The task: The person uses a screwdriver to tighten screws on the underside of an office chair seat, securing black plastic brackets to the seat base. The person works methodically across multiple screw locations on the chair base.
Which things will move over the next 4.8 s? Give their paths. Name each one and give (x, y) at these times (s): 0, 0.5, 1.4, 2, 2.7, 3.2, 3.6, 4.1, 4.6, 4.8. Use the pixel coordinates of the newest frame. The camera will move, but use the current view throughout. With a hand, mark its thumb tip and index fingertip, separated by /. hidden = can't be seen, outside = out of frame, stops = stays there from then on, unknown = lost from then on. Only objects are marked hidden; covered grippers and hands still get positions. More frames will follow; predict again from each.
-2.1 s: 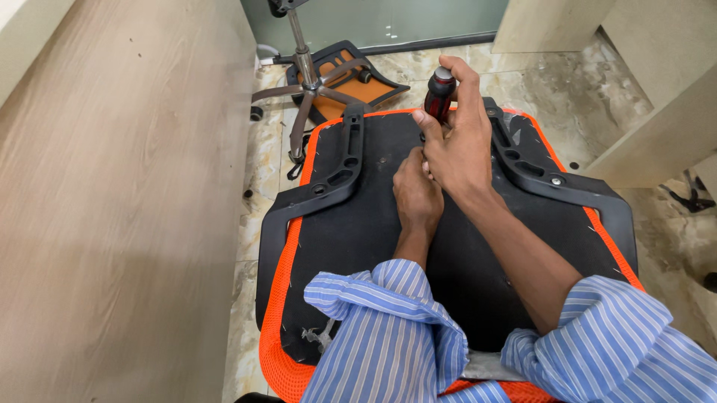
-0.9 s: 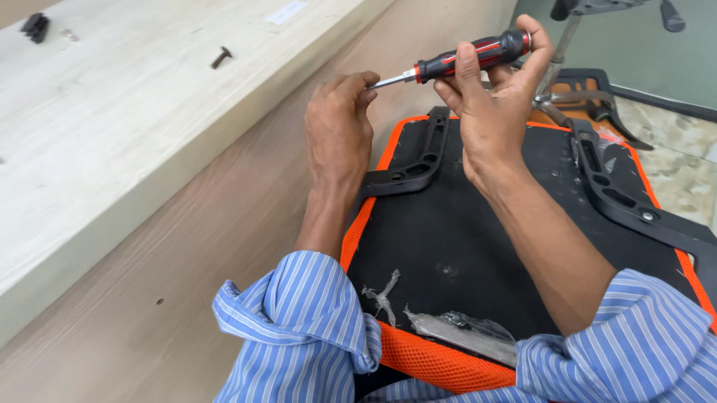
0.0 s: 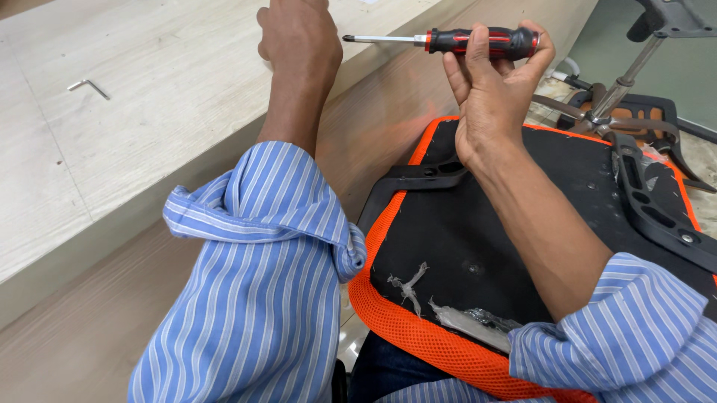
red and black screwdriver: (443, 41) (495, 39) (652, 154) outside outside outside (664, 108) (554, 93) (532, 98) (534, 99)
small dark screw: hidden hidden (554, 151) (626, 167) (641, 172) (615, 166) (554, 142) (485, 144) (483, 154) (483, 154)
left hand: (325, 26)/(317, 22) (389, 14)/(397, 14) (559, 141)/(558, 149) (623, 169)/(631, 169) (633, 177)/(645, 170) (610, 173)/(621, 164) (544, 151)/(557, 136) (483, 152)/(489, 137) (481, 158)/(484, 144) (482, 160)/(486, 146)
right hand: (479, 32)/(520, 23) (537, 25)/(583, 10) (690, 142)/outside outside outside outside (679, 95)/outside (550, 94)/(618, 44) (529, 99)/(579, 42) (531, 100)/(579, 47)

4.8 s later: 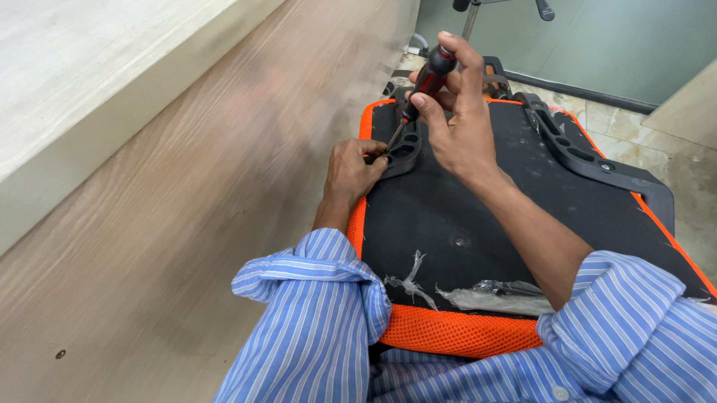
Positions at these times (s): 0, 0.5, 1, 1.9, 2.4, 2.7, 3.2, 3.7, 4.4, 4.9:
red and black screwdriver: (419, 95) (446, 106) (483, 148) (483, 149) (457, 124) (455, 132) (457, 133) (455, 137) stops
black and orange chair seat with armrests: (507, 213) (507, 213) (496, 216) (471, 212) (468, 178) (462, 169) (457, 169) (463, 178) stops
small dark screw: (384, 154) (381, 153) (381, 159) (334, 137) (358, 132) (361, 131) (364, 135) (385, 150) (390, 149) (392, 153)
left hand: (385, 160)/(384, 145) (380, 160)/(381, 150) (376, 163)/(377, 158) (341, 138)/(337, 126) (350, 148)/(353, 126) (351, 145)/(355, 124) (362, 140)/(361, 128) (388, 152)/(387, 140) (391, 156)/(388, 148) (391, 158)/(389, 151)
right hand: (416, 96)/(446, 40) (457, 95)/(508, 56) (504, 130)/(539, 113) (506, 129)/(541, 113) (485, 109)/(503, 109) (487, 114)/(505, 111) (487, 116)/(507, 111) (483, 117)/(504, 112) stops

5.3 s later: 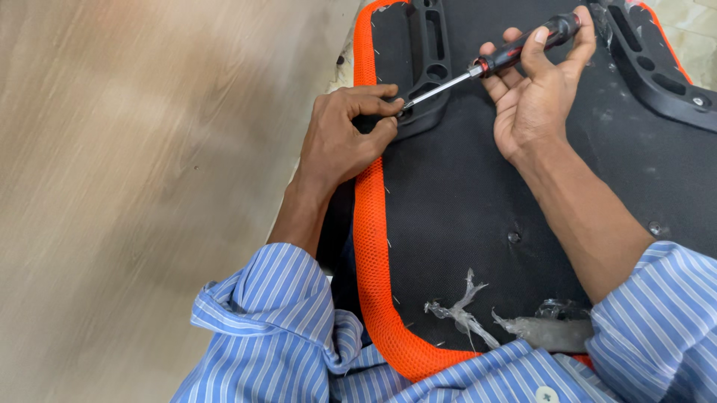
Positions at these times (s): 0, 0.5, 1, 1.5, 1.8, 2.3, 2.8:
red and black screwdriver: (491, 64) (485, 44) (492, 33) (488, 30) (497, 29) (487, 33) (485, 33)
black and orange chair seat with armrests: (536, 162) (536, 164) (535, 166) (541, 172) (546, 176) stops
right hand: (540, 31)/(586, 11) (537, 0)/outside (548, 3)/outside (534, 8)/outside outside (524, 6)/outside (518, 6)/outside

